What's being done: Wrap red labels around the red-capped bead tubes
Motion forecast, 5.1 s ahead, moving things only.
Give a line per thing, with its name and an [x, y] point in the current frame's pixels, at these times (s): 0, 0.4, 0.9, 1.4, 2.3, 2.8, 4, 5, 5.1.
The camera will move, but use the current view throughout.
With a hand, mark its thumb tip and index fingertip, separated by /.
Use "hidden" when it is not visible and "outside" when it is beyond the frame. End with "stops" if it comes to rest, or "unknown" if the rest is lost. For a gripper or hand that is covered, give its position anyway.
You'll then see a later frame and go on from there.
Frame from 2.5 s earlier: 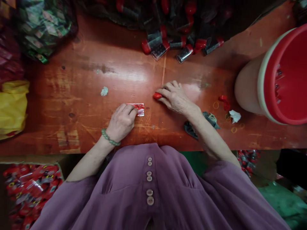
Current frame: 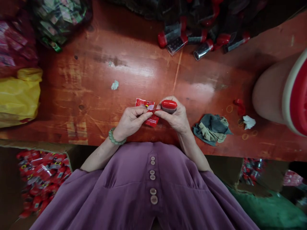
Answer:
red-capped bead tube: [169, 107] [168, 108] [167, 104] [168, 105] [171, 116] [171, 125] [165, 121] [158, 115] [156, 115]
red printed label sleeve: [152, 118] [151, 116] [151, 115] [153, 116] [152, 113] [154, 120] [154, 120] [146, 108] [144, 108]
left hand: [154, 114]/[150, 122] [155, 117]/[152, 126] [157, 119]/[147, 124] [155, 120]/[155, 125] [146, 114]/[150, 115] [147, 122]/[152, 122] [152, 121]/[158, 117] [142, 119]/[144, 115] [143, 116]/[149, 117]
right hand: [154, 112]/[161, 106] [155, 113]/[160, 107] [158, 116]/[160, 104] [156, 114]/[160, 102] [169, 122]/[166, 108] [166, 121]/[157, 114] [159, 115]/[155, 114] [157, 107]/[153, 106] [155, 108]/[151, 106]

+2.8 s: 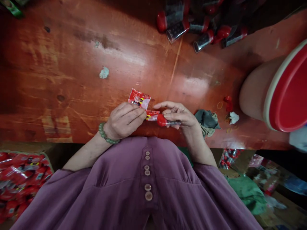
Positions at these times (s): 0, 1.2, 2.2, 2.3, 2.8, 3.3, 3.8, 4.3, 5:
red-capped bead tube: [168, 121] [162, 116] [155, 110] [153, 110] [147, 107] [146, 104] [147, 102] [146, 100] [145, 100]
red printed label sleeve: [150, 116] [149, 115] [142, 101] [139, 101] [131, 103] [133, 98] [132, 95] [131, 93] [129, 93]
left hand: [143, 117]/[148, 117] [147, 116]/[154, 112] [139, 114]/[140, 109] [140, 111]/[145, 112] [137, 97]/[139, 102] [139, 94]/[142, 99] [143, 93]/[144, 96] [137, 92]/[140, 95] [142, 92]/[141, 95]
right hand: [164, 116]/[154, 109] [156, 110]/[151, 108] [155, 101]/[150, 100] [152, 102]/[148, 100] [146, 107]/[139, 99] [143, 107]/[141, 99] [144, 100]/[144, 99] [143, 100]/[140, 93] [136, 103]/[139, 89]

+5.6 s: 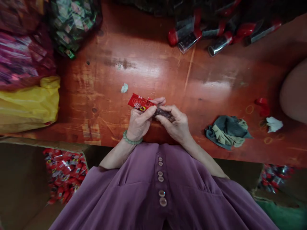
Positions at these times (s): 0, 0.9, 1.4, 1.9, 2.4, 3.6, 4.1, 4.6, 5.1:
red-capped bead tube: [161, 112] [155, 110] [154, 106] [152, 104] [147, 104] [147, 103] [151, 104] [152, 102] [154, 99]
red printed label sleeve: [141, 104] [137, 94] [143, 87] [143, 85] [137, 86] [133, 91] [138, 91] [138, 89] [143, 88]
left hand: [158, 106]/[158, 103] [149, 105]/[151, 100] [152, 98]/[155, 99] [147, 91]/[157, 93] [137, 86]/[151, 86] [139, 96]/[143, 85] [148, 93]/[147, 90] [151, 92]/[152, 93] [152, 90]/[150, 90]
right hand: [155, 117]/[157, 110] [155, 115]/[153, 103] [151, 113]/[152, 104] [152, 111]/[153, 102] [147, 112]/[150, 102] [148, 110]/[150, 104] [148, 110]/[149, 103] [151, 107]/[151, 101] [154, 105]/[153, 98]

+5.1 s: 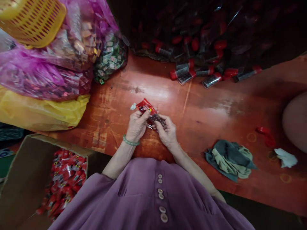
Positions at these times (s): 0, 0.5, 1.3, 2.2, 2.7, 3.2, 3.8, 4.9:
red-capped bead tube: [154, 117] [160, 115] [156, 118] [134, 141] hidden hidden hidden hidden
red printed label sleeve: [147, 108] [156, 109] [156, 117] [134, 141] hidden hidden hidden hidden
red-capped bead tube: [212, 80] [212, 80] [212, 80] [212, 80] [212, 80] [212, 80] [212, 80] [177, 111]
left hand: [152, 110]/[153, 109] [163, 113]/[159, 112] [165, 120]/[166, 123] [141, 147]/[145, 143] unknown
right hand: [155, 122]/[155, 116] [158, 119]/[160, 116] [156, 128]/[165, 125] [138, 147]/[128, 132] [131, 157]/[129, 136] [219, 157]/[219, 151] [232, 130]/[230, 133] [177, 114]/[174, 104]

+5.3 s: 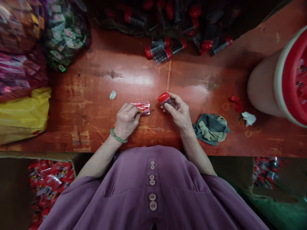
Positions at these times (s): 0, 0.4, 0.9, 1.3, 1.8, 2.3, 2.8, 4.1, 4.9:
red-capped bead tube: [166, 101] [151, 106] [155, 106] [156, 125] [156, 128] [154, 131] [153, 131] [136, 118] [130, 114]
red printed label sleeve: [141, 108] [143, 108] [142, 109] [140, 118] [141, 126] [142, 132] [144, 131] [117, 110] [122, 108]
left hand: [142, 111]/[140, 114] [146, 115]/[145, 112] [140, 112]/[138, 113] [142, 120]/[142, 118] [142, 128]/[142, 125] [143, 133]/[145, 129] [145, 134]/[147, 130] [122, 113]/[125, 112] [119, 110]/[128, 108]
right hand: [164, 104]/[164, 93] [152, 109]/[146, 103] [154, 109]/[150, 101] [157, 123]/[149, 115] [153, 125]/[147, 122] [151, 127]/[145, 125] [148, 127]/[144, 125] [135, 123]/[134, 116] [131, 121]/[135, 111]

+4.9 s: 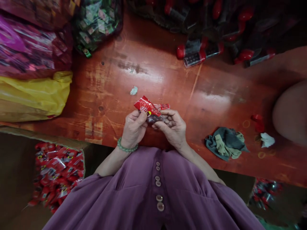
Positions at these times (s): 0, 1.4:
right hand: [155, 124]/[159, 113] [166, 118]/[161, 115]

